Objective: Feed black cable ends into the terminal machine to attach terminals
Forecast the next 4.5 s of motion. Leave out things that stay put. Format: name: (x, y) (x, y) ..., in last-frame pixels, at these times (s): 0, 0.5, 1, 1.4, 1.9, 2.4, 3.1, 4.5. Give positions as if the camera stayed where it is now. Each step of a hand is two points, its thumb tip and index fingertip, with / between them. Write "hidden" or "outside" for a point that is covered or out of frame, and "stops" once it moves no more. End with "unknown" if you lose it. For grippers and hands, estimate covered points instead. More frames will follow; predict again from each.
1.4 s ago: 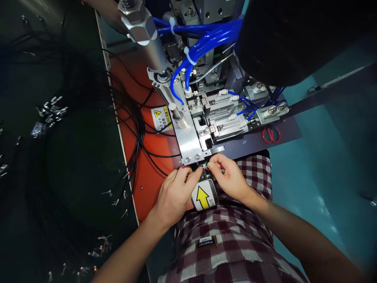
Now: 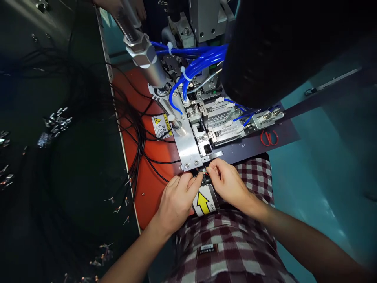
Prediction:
left hand: (193, 185)/(201, 173) (191, 183)/(201, 173) (192, 185)/(201, 174) (193, 184)/(200, 173) (191, 185)/(201, 173) (193, 186)/(201, 173) (193, 185)/(203, 173) (172, 195)/(179, 179)
right hand: (209, 167)/(210, 173) (209, 167)/(210, 173) (207, 166)/(207, 169) (208, 167)/(208, 172) (208, 166)/(210, 172) (210, 173)/(210, 179) (214, 164)/(214, 171) (219, 162)/(214, 169)

